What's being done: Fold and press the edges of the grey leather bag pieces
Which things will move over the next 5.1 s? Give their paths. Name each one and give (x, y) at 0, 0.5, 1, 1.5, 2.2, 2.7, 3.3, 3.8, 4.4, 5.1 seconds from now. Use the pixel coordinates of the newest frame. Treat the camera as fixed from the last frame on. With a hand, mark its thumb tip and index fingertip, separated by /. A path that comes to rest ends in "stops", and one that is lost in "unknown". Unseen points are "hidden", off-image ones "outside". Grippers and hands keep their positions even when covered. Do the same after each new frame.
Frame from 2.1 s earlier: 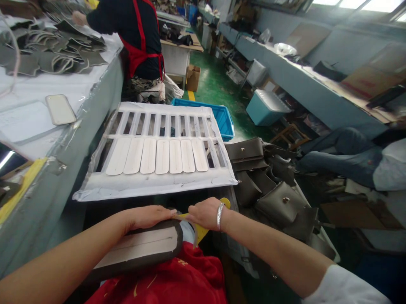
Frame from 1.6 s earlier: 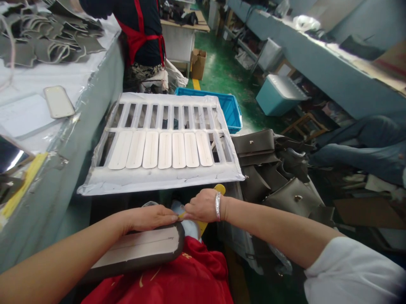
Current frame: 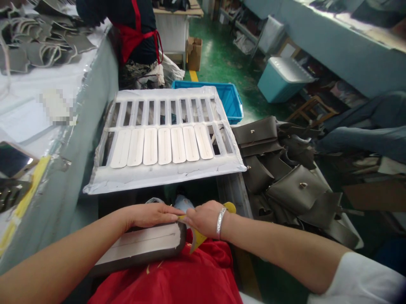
grey leather bag with white bottom insert: (141, 246) (140, 247) (140, 249) (141, 251) (128, 260) (123, 264) (123, 257) (120, 245) (116, 245) (115, 246)
yellow plastic scraper tool: (199, 236) (197, 242) (194, 248) (195, 257) (183, 299) outside (195, 280) (201, 251) (205, 237) (222, 241)
left hand: (178, 217)/(186, 214) (180, 219)/(187, 216) (181, 222)/(188, 221) (183, 229)/(188, 221) (159, 250)/(169, 212) (152, 251)/(162, 217) (168, 259)/(178, 212) (172, 251)/(180, 210) (175, 249)/(180, 211) (180, 243)/(177, 215)
right hand: (184, 220)/(191, 217) (185, 223)/(191, 220) (186, 230)/(189, 227) (188, 234)/(194, 236) (181, 274)/(185, 276) outside/(172, 285) (184, 267)/(189, 249) (189, 246)/(192, 234) (196, 231)/(197, 220) (216, 224)/(212, 223)

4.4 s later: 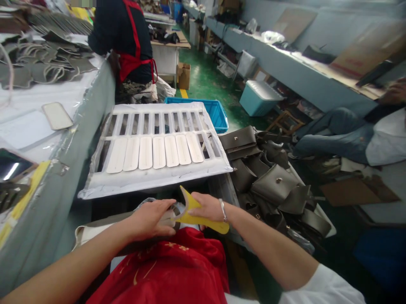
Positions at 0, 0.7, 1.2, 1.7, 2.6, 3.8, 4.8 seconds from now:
grey leather bag with white bottom insert: (121, 230) (119, 231) (118, 229) (118, 230) (107, 228) (104, 229) (133, 224)
yellow plastic scraper tool: (198, 216) (212, 221) (207, 220) (173, 215) (116, 206) (107, 207) (85, 215)
left hand: (173, 231)/(176, 202) (176, 227)/(173, 206) (175, 228)/(173, 205) (112, 251)/(109, 203) (74, 260)/(82, 216) (71, 264)/(81, 217) (80, 246)/(89, 239)
right hand: (190, 211)/(191, 205) (206, 206)/(204, 209) (200, 208)/(200, 210) unknown

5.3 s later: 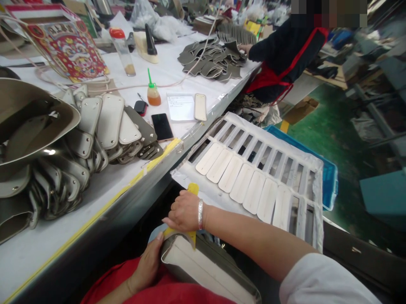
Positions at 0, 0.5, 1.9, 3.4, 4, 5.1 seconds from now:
grey leather bag with white bottom insert: (208, 270) (206, 273) outside outside (221, 285) (228, 292)
yellow plastic scraper tool: (188, 230) (188, 243) outside (136, 301) (155, 283) (159, 290)
left hand: (164, 250)/(167, 238) (168, 231)/(177, 222) (168, 238)/(185, 237) (171, 232)/(184, 232) (183, 225)/(190, 227) (215, 242)/(211, 218)
right hand: (162, 224)/(175, 218) (175, 220)/(185, 225) outside (150, 292)/(148, 280) (169, 278)/(153, 277) unknown

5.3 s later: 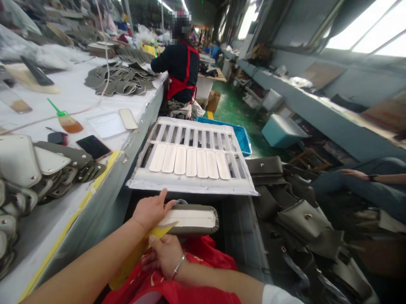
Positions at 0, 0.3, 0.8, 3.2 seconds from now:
grey leather bag with white bottom insert: (189, 220) (179, 229) (179, 229) (175, 221)
yellow plastic scraper tool: (145, 247) (160, 265) (262, 250) (237, 202)
left hand: (173, 201)/(165, 189) (128, 200)/(142, 197) (145, 224)/(142, 205) (210, 235)/(213, 206)
right hand: (148, 233)/(147, 241) (168, 249)/(166, 254) (264, 239)/(254, 231) (234, 196)/(226, 199)

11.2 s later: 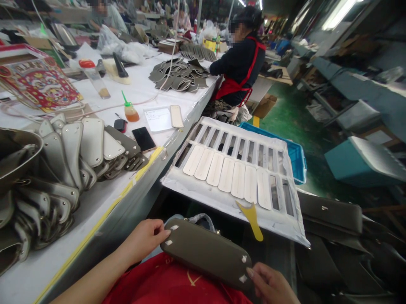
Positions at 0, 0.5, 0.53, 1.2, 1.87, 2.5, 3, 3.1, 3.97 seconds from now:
grey leather bag with white bottom insert: (200, 223) (221, 234) (223, 236) (226, 240) hidden hidden hidden hidden hidden
grey oval leather base panel with studs: (206, 253) (216, 260) (218, 261) (211, 259) (208, 261) (204, 262) (203, 259) (203, 257) (209, 267)
left hand: (171, 230)/(160, 240) (199, 247)/(206, 240) (199, 247)/(206, 240) (247, 292)/(253, 262) (241, 291)/(254, 264) (240, 291)/(251, 262) (237, 285)/(249, 258) (236, 283)/(248, 258) (237, 286)/(249, 261)
right hand: (247, 267)/(253, 284) (256, 278)/(258, 290) (256, 278)/(258, 291) (259, 281)/(261, 293) (261, 294)/(261, 302) (247, 303)/outside (246, 300)/outside (246, 300)/outside outside

